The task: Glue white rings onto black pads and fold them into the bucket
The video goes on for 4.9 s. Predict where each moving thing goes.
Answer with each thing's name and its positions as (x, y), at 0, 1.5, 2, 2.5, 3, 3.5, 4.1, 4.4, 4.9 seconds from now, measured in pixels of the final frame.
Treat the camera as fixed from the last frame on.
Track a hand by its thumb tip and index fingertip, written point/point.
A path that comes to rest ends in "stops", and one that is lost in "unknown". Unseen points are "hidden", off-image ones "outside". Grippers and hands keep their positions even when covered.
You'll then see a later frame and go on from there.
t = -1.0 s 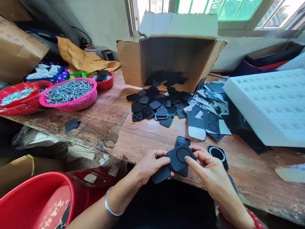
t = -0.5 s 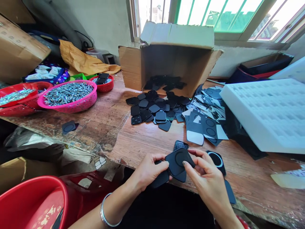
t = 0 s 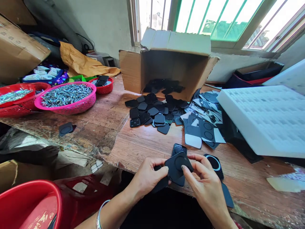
black folding pad with cover: (171, 171) hidden hidden hidden (51, 217) stops
black folding pad with ribbed face: (179, 153) (179, 153) (179, 153) (179, 153) (179, 153) (179, 153) (179, 153) (179, 153) (170, 155)
black cover sheet with embossed circle: (194, 126) (194, 126) (192, 127) (184, 135) (166, 155) (175, 172) (177, 151) (189, 155) (197, 167)
white backing paper: (193, 141) (193, 141) (192, 141) (183, 152) (164, 173) (167, 183) (95, 133) stops
right hand: (184, 165)/(184, 172) (194, 151)/(192, 148) (192, 145)/(189, 139) (190, 150)/(186, 141) (171, 177)/(166, 166) (176, 162)/(173, 168) (188, 163)/(186, 157) (191, 156)/(199, 152) (201, 163)/(205, 155)

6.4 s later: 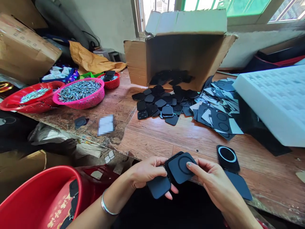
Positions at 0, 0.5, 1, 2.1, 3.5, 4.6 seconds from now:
black folding pad with ribbed face: (168, 177) (166, 178) (167, 179) (169, 177) (174, 169) (167, 148)
black cover sheet with embossed circle: (183, 167) (180, 168) (181, 168) (181, 166) (179, 161) (198, 159)
left hand: (171, 179)/(181, 172) (171, 180)/(180, 174) (172, 181)/(182, 174) (176, 170)/(181, 171) (180, 167)/(184, 162) (169, 147)/(167, 136)
right hand: (186, 162)/(181, 165) (182, 162)/(180, 167) (181, 163)/(180, 167) (184, 163)/(185, 171) (184, 171)/(189, 152) (207, 166)/(203, 162)

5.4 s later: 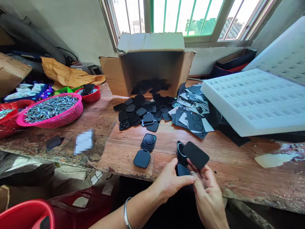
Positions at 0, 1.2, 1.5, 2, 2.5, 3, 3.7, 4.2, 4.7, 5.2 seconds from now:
black folding pad with white ring: (183, 163) (156, 185) (156, 186) (157, 186) (157, 185) (157, 185) (158, 182) (160, 190) stops
black cover sheet with embossed circle: (195, 155) (165, 173) (165, 173) (165, 173) (166, 172) (165, 172) (164, 193) (170, 177) stops
left hand: (196, 180)/(193, 165) (155, 182)/(161, 178) (156, 182)/(161, 177) (158, 177)/(162, 177) (159, 174)/(162, 174) (158, 177)/(160, 174) (157, 176)/(163, 172) (159, 184)/(167, 179) stops
right hand: (191, 170)/(194, 160) (166, 167)/(167, 170) (166, 167)/(167, 171) (166, 167)/(167, 172) (169, 169)/(171, 177) (169, 171)/(169, 176) (172, 193)/(169, 200) (172, 171)/(172, 175) stops

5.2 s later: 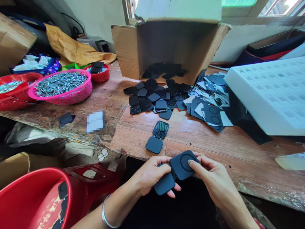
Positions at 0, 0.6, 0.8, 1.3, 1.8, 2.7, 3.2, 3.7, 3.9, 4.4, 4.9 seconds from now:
black folding pad with white ring: (172, 176) (172, 175) (172, 174) (173, 171) (172, 167) (176, 167) (178, 171) (178, 171) (178, 169) (178, 167) (176, 164)
black cover sheet with embossed circle: (184, 165) (184, 164) (184, 163) (184, 161) (177, 157) (184, 157) (187, 159) (187, 159) (187, 158) (185, 155) (183, 152)
left hand: (175, 170)/(181, 165) (177, 165)/(180, 163) (177, 165)/(180, 162) (178, 162)/(180, 158) (175, 158)/(177, 151) (181, 160)/(184, 154) (182, 163)/(185, 157) (182, 162)/(185, 160) (181, 161)/(183, 157) (181, 158)/(180, 153) (181, 157)/(177, 150)
right hand: (188, 159)/(186, 164) (187, 159)/(187, 166) (187, 158)/(188, 167) (190, 162)/(188, 163) (179, 169)/(186, 151) (181, 168)/(201, 151) (185, 166)/(204, 149) (205, 159)/(199, 151) (203, 162)/(200, 155) (200, 162)/(199, 156) (198, 163)/(196, 153)

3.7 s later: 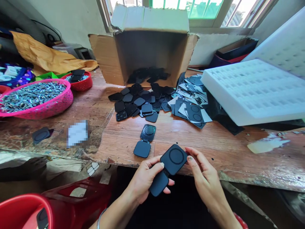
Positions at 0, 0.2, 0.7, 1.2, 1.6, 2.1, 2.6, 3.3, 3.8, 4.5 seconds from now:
black folding pad with white ring: (165, 172) (166, 170) (165, 168) (163, 166) (165, 172) (166, 177) (166, 179) (165, 178) (165, 182) (165, 178)
black cover sheet with embossed circle: (173, 159) (173, 158) (171, 155) (168, 153) (173, 159) (174, 165) (175, 167) (174, 167) (175, 171) (175, 166)
left hand: (168, 162)/(171, 160) (167, 162)/(170, 157) (167, 159)/(167, 154) (167, 157)/(164, 152) (171, 164)/(170, 158) (172, 169)/(174, 164) (172, 171)/(174, 165) (170, 171)/(174, 165) (171, 176)/(175, 169) (170, 170)/(173, 166)
right hand: (188, 157)/(184, 149) (187, 159)/(184, 153) (185, 160)/(184, 154) (182, 161)/(180, 152) (180, 152)/(176, 148) (184, 152)/(177, 150) (182, 154)/(178, 154) (179, 155)/(177, 157) (179, 158)/(178, 163) (184, 154)/(181, 155)

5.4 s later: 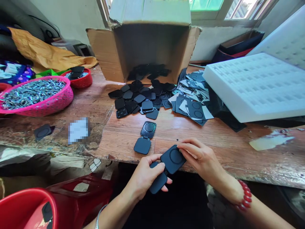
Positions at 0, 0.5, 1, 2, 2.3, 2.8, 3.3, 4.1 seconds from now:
black folding pad with white ring: (165, 172) (165, 175) (167, 179) (163, 170) (162, 169) (162, 168) (159, 164) (161, 178)
black cover sheet with embossed circle: (173, 159) (174, 162) (177, 169) (171, 160) (169, 159) (167, 160) (163, 174) (176, 168)
left hand: (171, 163)/(171, 161) (170, 167)/(173, 162) (172, 173)/(176, 167) (167, 164)/(169, 161) (166, 162)/(168, 159) (168, 160)/(168, 158) (163, 157)/(166, 155) (164, 171)/(171, 171)
right hand: (183, 149)/(176, 148) (180, 153)/(177, 156) (185, 159)/(182, 159) (183, 157)/(175, 152) (180, 157)/(178, 139) (181, 161)/(180, 167) (179, 187)/(173, 193) (181, 157)/(183, 164)

